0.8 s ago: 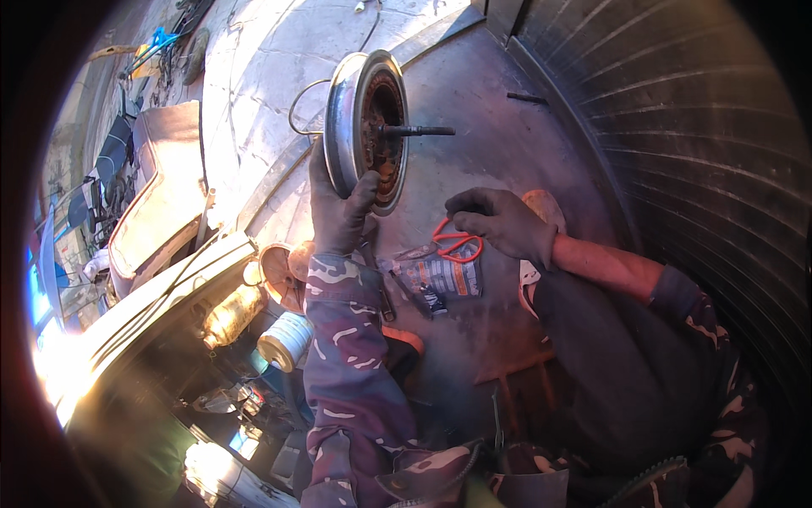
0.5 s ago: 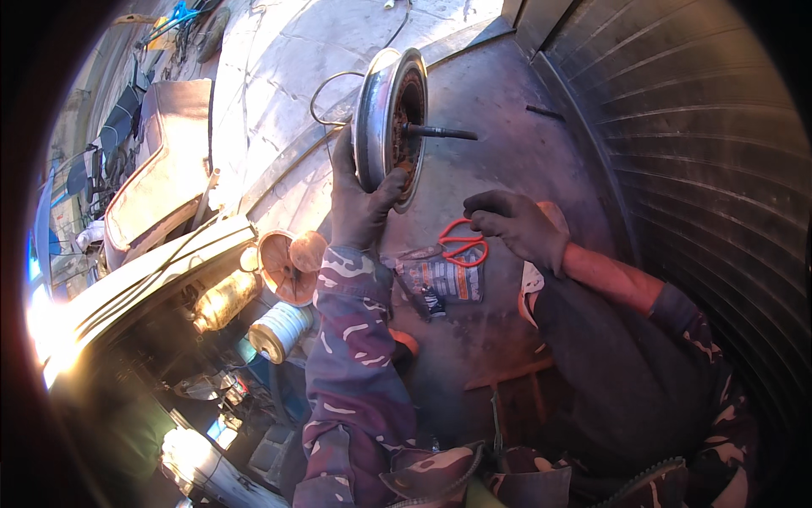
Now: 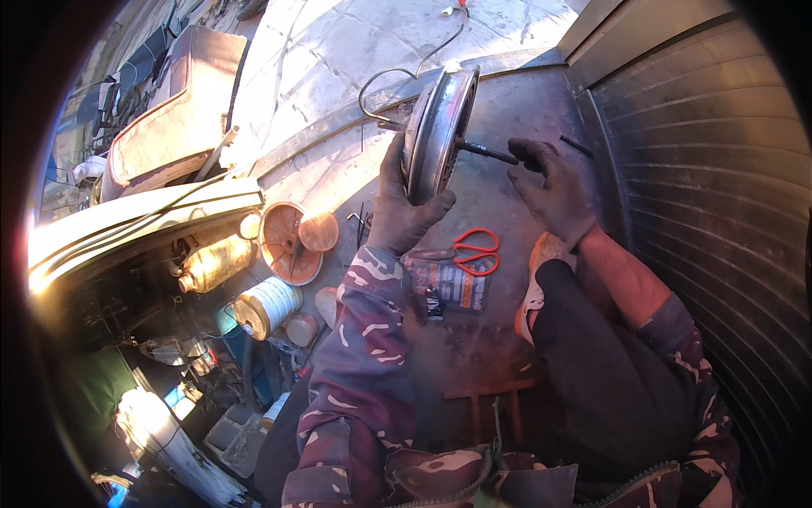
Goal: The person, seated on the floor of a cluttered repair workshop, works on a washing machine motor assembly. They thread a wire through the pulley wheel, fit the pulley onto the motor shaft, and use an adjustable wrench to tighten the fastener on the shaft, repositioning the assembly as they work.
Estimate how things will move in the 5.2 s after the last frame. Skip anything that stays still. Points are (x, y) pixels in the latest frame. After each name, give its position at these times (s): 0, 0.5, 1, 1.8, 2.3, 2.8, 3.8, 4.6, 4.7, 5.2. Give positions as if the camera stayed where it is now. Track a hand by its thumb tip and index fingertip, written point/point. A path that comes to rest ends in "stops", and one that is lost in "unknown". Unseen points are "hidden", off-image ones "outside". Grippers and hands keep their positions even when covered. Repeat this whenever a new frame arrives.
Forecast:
metal hub motor wheel with axle and cable: (439, 137) (440, 152) (487, 165) (493, 175) (490, 172) (507, 182) (423, 155) (449, 160) (458, 162) (472, 165)
left hand: (452, 197)/(400, 135) (455, 224)/(400, 163) (491, 241)/(450, 174) (453, 167)/(441, 154) (447, 151)/(447, 147) (467, 164)/(463, 152) (385, 156)/(409, 147) (409, 147)/(425, 146) (416, 145)/(427, 143) (426, 143)/(435, 141)
right hand: (512, 175)/(514, 145) (485, 183)/(491, 163) (506, 186)/(508, 181) (507, 194)/(505, 192) (506, 191)/(504, 189) (518, 201)/(518, 199) (472, 178)/(481, 180) (484, 180)/(491, 180) (485, 181)/(492, 181) (490, 181)/(499, 182)

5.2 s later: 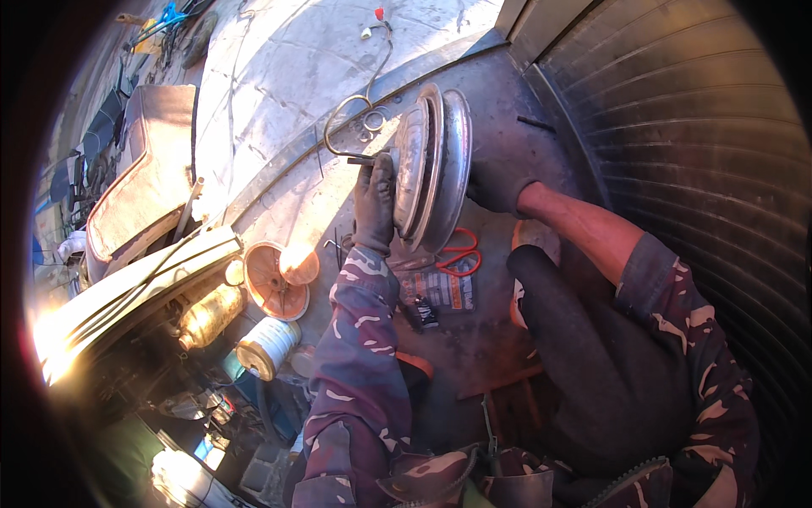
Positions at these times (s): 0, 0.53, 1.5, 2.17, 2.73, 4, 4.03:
metal hub motor wheel with axle and cable: (431, 169) (418, 170) (384, 164) (380, 166) (381, 166) (449, 175) (449, 175)
left hand: (380, 158)/(390, 152) (374, 165)/(379, 157) (349, 169)/(368, 154) (338, 177)/(363, 163) (346, 186)/(355, 164) (406, 169)/(402, 161) (406, 169)/(401, 159)
right hand: (452, 180)/(463, 179) (448, 183)/(458, 180) (439, 183)/(444, 181) (436, 173)/(448, 179) (436, 175)/(446, 178) (475, 186)/(471, 183) (474, 185)/(470, 182)

